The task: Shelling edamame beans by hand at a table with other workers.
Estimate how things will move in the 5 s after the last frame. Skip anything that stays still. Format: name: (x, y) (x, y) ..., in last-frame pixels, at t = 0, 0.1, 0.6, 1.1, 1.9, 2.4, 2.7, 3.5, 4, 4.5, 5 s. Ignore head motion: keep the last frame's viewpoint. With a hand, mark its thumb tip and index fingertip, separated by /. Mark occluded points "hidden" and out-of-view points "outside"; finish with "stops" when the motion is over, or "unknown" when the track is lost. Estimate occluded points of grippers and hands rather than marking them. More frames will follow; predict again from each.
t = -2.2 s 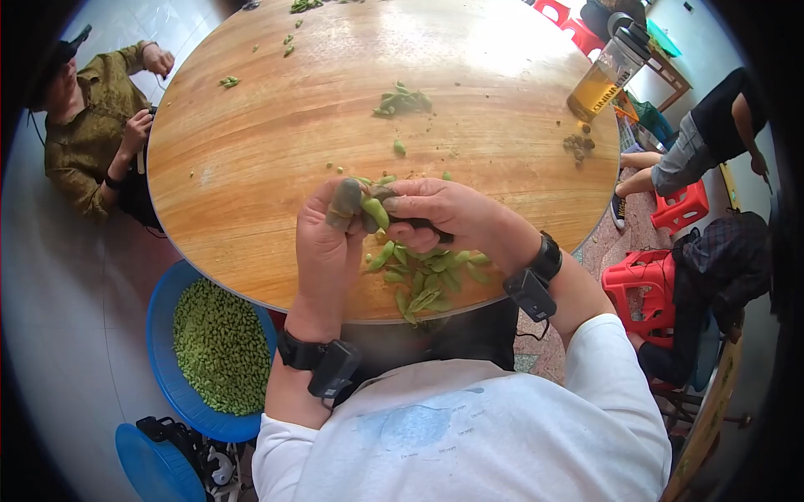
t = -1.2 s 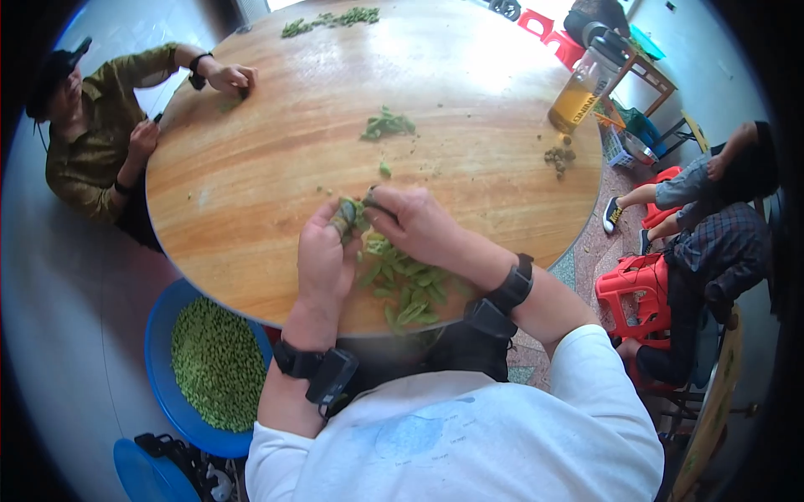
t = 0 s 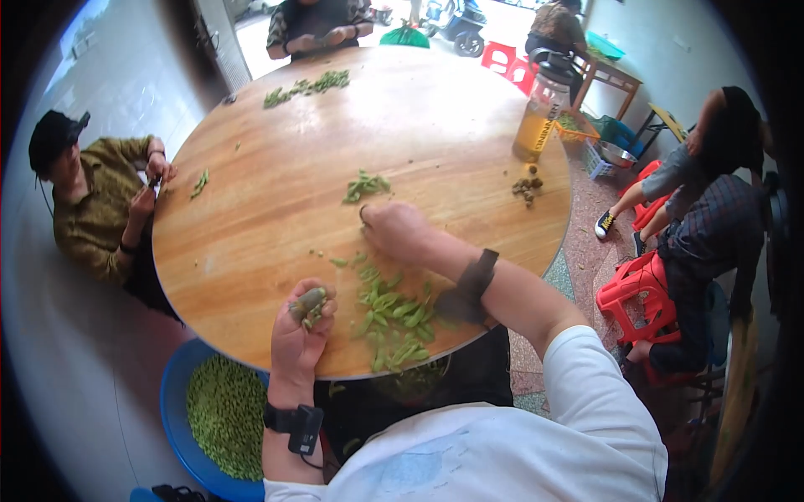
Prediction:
green edamame pod: hidden hidden hidden hidden hidden hidden (350, 248) (349, 270) (354, 261) hidden hidden
handful of shelled edamame beans: (310, 316) (313, 303) hidden hidden (326, 278) (334, 285) (339, 290) hidden hidden hidden hidden
left hand: (303, 294)/(317, 284) (301, 284)/(318, 277) (331, 270)/(328, 259) (332, 272)/(333, 262) (339, 270)/(334, 256) (356, 293)/(360, 267) (344, 273)/(342, 255) (333, 273)/(332, 262) (344, 270)/(340, 258) (371, 291)/(381, 266) (373, 289)/(383, 265)
right hand: (366, 226)/(378, 224) (361, 236)/(369, 235) (351, 261)/(364, 276) (353, 266)/(367, 282) (356, 256)/(363, 271) (385, 194)/(388, 190) (360, 248)/(371, 233) (355, 275)/(358, 286) (359, 263)/(365, 276) (386, 197)/(386, 192) (392, 200)/(391, 191)

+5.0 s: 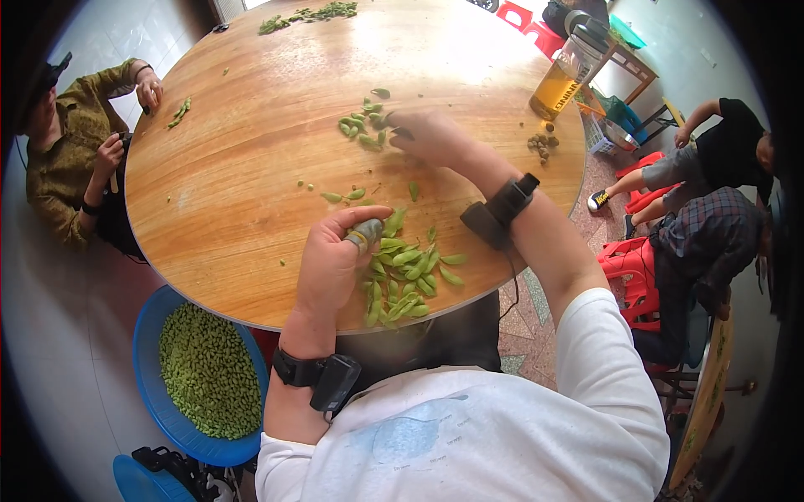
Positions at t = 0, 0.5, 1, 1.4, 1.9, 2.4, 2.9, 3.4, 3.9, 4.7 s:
green edamame pod: hidden (362, 195) (360, 215) (351, 212) (352, 199) (356, 196) hidden hidden hidden hidden
left hand: (369, 235)/(383, 208) (354, 214)/(353, 182) (347, 212)/(348, 196) (331, 227)/(337, 196) (348, 205)/(348, 193) (330, 208)/(337, 199) (343, 216)/(350, 206) (343, 211)/(345, 191) (337, 209)/(338, 198) (336, 214)/(338, 195)
right hand: (395, 138)/(394, 128) (369, 186)/(382, 195) (366, 199)/(375, 216) (364, 211)/(368, 230) (361, 205)/(364, 221) (367, 190)/(367, 204) (371, 211)/(381, 206) (364, 200)/(375, 194) (364, 209)/(375, 229) (364, 206)/(370, 221)

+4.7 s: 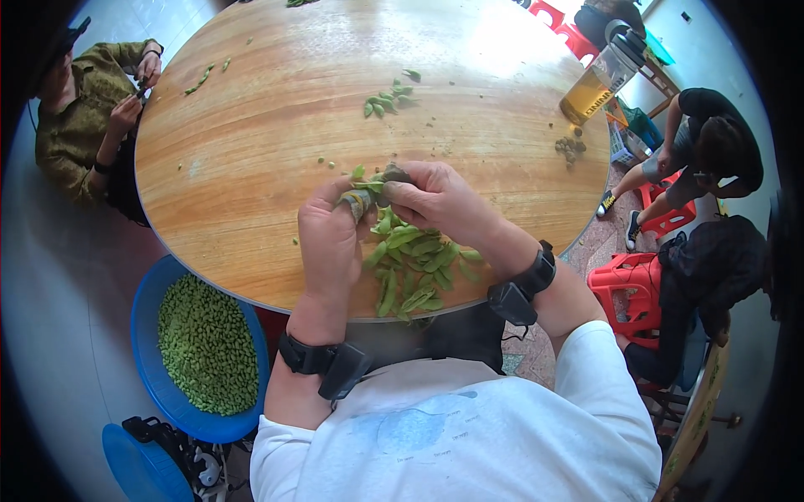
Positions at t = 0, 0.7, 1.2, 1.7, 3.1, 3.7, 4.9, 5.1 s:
green edamame pod: hidden hidden (348, 201) (356, 200) (355, 207) (364, 202) hidden hidden
left hand: (357, 194)/(361, 175) (167, 342)/(159, 325) (322, 226)/(324, 189) (338, 200)/(340, 189) (339, 202)/(338, 199) (344, 211)/(345, 183) (347, 209)/(345, 180) (335, 207)/(331, 192)
right hand: (388, 189)/(392, 205) (381, 110)/(393, 100) (359, 195)/(365, 209) (367, 199)/(380, 226) (359, 211)/(365, 229) (373, 178)/(378, 198) (368, 197)/(386, 178) (354, 211)/(373, 192)

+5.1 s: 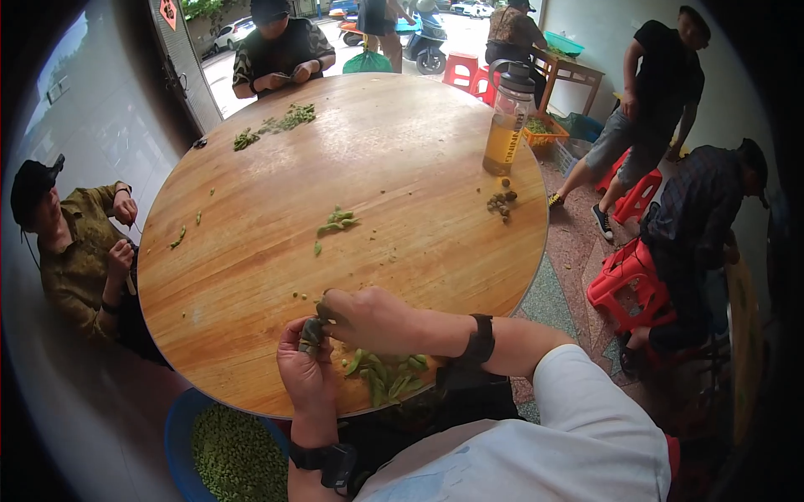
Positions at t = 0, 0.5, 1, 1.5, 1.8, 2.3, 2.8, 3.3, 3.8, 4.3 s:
green edamame pod: hidden hidden hidden hidden (344, 262) (323, 306) (331, 323) (326, 310) (332, 307) (325, 305)
left hand: (316, 328)/(309, 318) (313, 331)/(308, 319) (324, 324)/(319, 314) (340, 338)/(349, 311) (333, 327)/(325, 298) (314, 324)/(308, 307) (320, 332)/(319, 309) (324, 325)/(314, 312) (328, 321)/(317, 304) (322, 323)/(312, 305)
right hand: (330, 329)/(341, 310) (331, 325)/(345, 339) (335, 319)/(342, 329) (352, 220)/(357, 211) (346, 260)/(360, 259) (335, 311)/(352, 329) (339, 311)/(337, 326) (338, 319)/(347, 314) (343, 308)/(353, 319) (343, 304)/(347, 304)

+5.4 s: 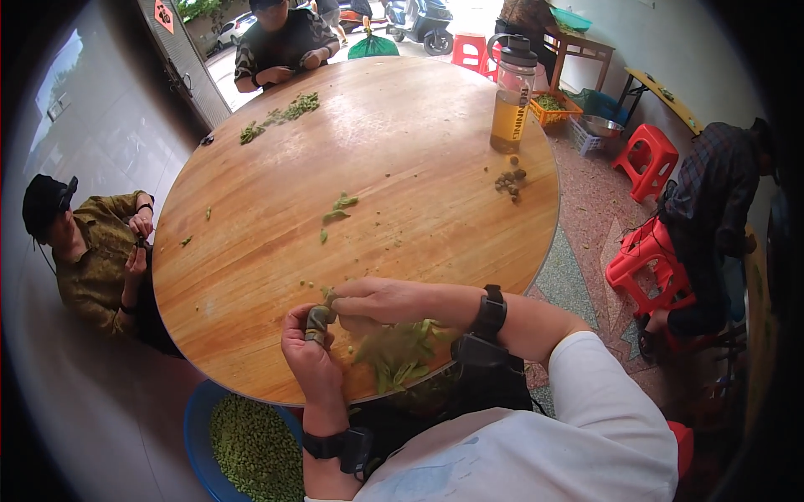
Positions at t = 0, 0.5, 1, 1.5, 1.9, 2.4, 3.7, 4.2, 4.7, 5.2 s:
green edamame pod: hidden hidden hidden hidden hidden hidden hidden hidden (349, 273) (311, 305)
left hand: (317, 317)/(313, 306) (321, 317)/(315, 306) (322, 314)/(317, 305) (324, 309)/(315, 295) (328, 314)/(319, 293) (343, 327)/(328, 284) (328, 309)/(326, 296) (340, 318)/(341, 296) (348, 313)/(340, 294) (327, 308)/(329, 286)
right hand: (335, 306)/(353, 324) (339, 306)/(351, 322) (338, 308)/(348, 321) (338, 302)/(345, 313) (354, 199)/(357, 195) (371, 250)/(384, 246) (342, 303)/(348, 314) (339, 218)/(347, 220) (358, 275)/(363, 267) (341, 305)/(346, 314)

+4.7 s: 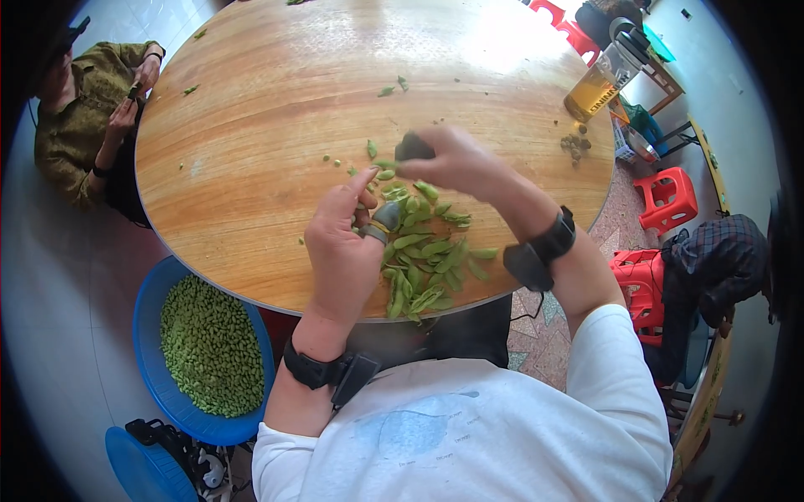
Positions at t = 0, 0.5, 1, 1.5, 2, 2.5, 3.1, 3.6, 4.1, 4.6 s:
green edamame pod: (387, 164) (338, 187) (335, 189) (336, 191) (352, 191) (366, 185) hidden hidden hidden hidden
green edamame pod: hidden hidden hidden hidden hidden hidden (383, 234) (378, 195) (351, 197) hidden
left hand: (376, 211)/(376, 184) (358, 196)/(366, 170) (343, 194)/(349, 185) (353, 197)/(349, 191) (370, 199)/(366, 186) (354, 203)/(362, 183) (356, 227)/(368, 219) (365, 206)/(369, 189) (335, 201)/(343, 186) (379, 209)/(384, 183)
right hand: (400, 170)/(405, 163) (379, 197)/(380, 211) (379, 198)/(388, 220) (378, 204)/(382, 227) (382, 200)/(377, 209) (393, 191)/(396, 197) (397, 233)/(402, 247) (387, 202)/(389, 206) (379, 149)/(378, 136) (403, 175)/(418, 194)

